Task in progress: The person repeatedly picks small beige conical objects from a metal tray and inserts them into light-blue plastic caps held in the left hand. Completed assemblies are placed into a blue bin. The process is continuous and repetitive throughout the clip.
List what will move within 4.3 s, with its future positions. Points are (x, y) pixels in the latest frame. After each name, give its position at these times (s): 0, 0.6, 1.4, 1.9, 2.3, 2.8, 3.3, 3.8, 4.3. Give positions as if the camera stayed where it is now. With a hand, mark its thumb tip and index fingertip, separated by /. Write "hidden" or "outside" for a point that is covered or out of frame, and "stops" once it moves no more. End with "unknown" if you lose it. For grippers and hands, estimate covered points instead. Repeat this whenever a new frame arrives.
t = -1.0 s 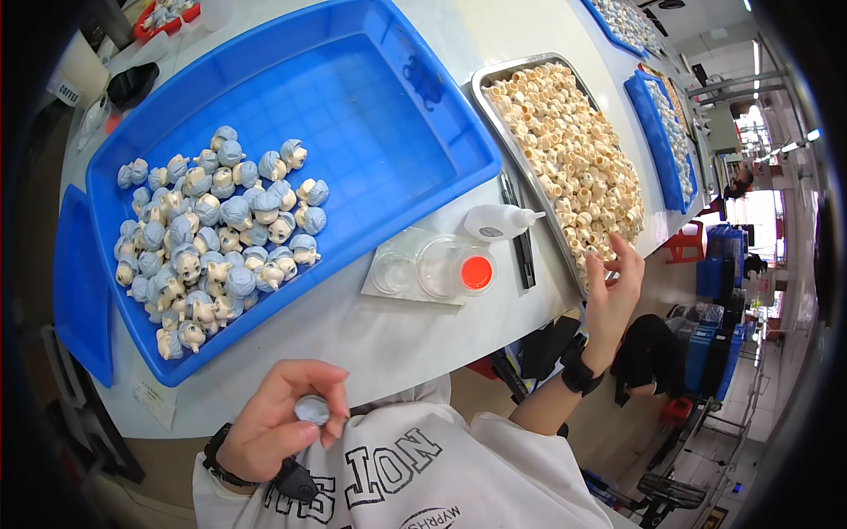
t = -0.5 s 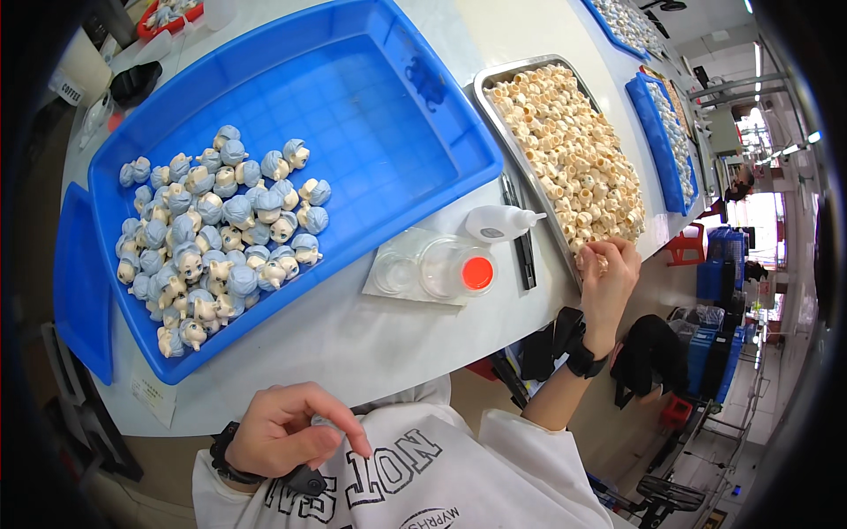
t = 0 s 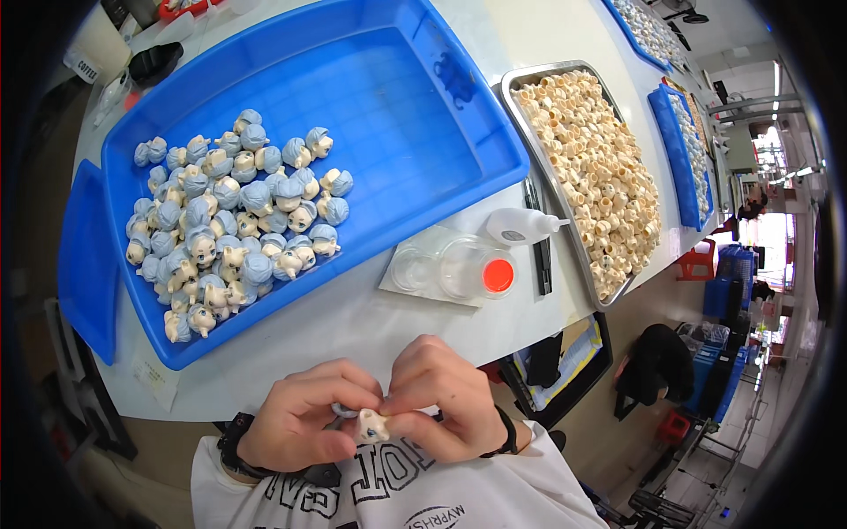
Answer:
light-blue plastic cap: (344, 411) (356, 413) (355, 391) (361, 391) (364, 389) (377, 390) (378, 391) (372, 390) (248, 417)
beige doll head piece: (372, 426) (385, 432) (505, 277) (511, 280) (511, 282) (423, 403) (396, 396) (385, 386) (266, 412)
left hand: (361, 437)/(382, 413) (379, 436)/(395, 418) (342, 406)/(361, 371) (347, 411)/(364, 367) (351, 411)/(363, 360) (365, 411)/(378, 361) (367, 409)/(377, 355) (356, 386)/(362, 336) (268, 429)/(217, 372)
right hand: (385, 423)/(389, 408) (395, 432)/(381, 407) (503, 295)/(519, 265) (506, 302)/(529, 273) (505, 302)/(530, 273) (419, 428)/(433, 382) (396, 423)/(390, 373) (350, 407)/(377, 366) (428, 478)/(402, 339)

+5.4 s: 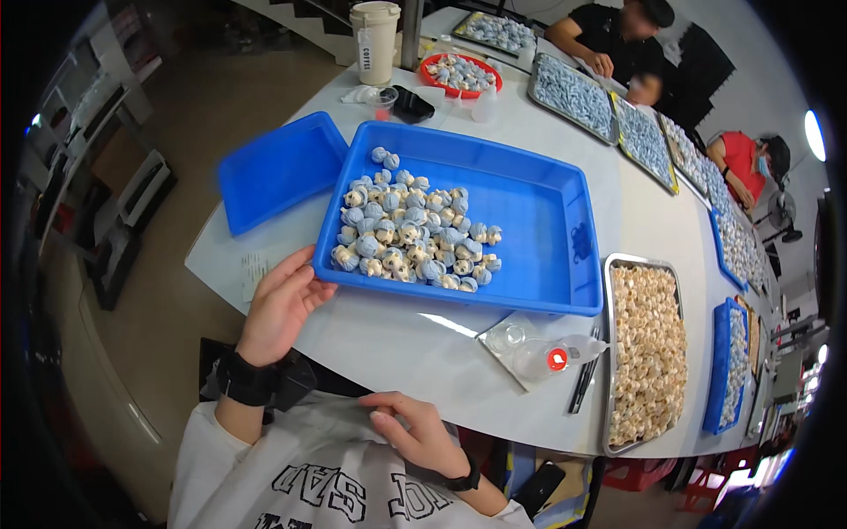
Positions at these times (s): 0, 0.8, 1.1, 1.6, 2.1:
large blue bin of doll heads: (463, 218) (466, 217) (478, 214) stops
left hand: (307, 269)/(322, 248) (321, 250)/(323, 221) (340, 250)/(338, 221) (338, 283)/(325, 251) (201, 375)/(190, 354)
right hand: (375, 417)/(366, 399) (381, 426)/(372, 414) (383, 439)/(367, 417) (389, 408)/(367, 414) (376, 398)/(360, 385)

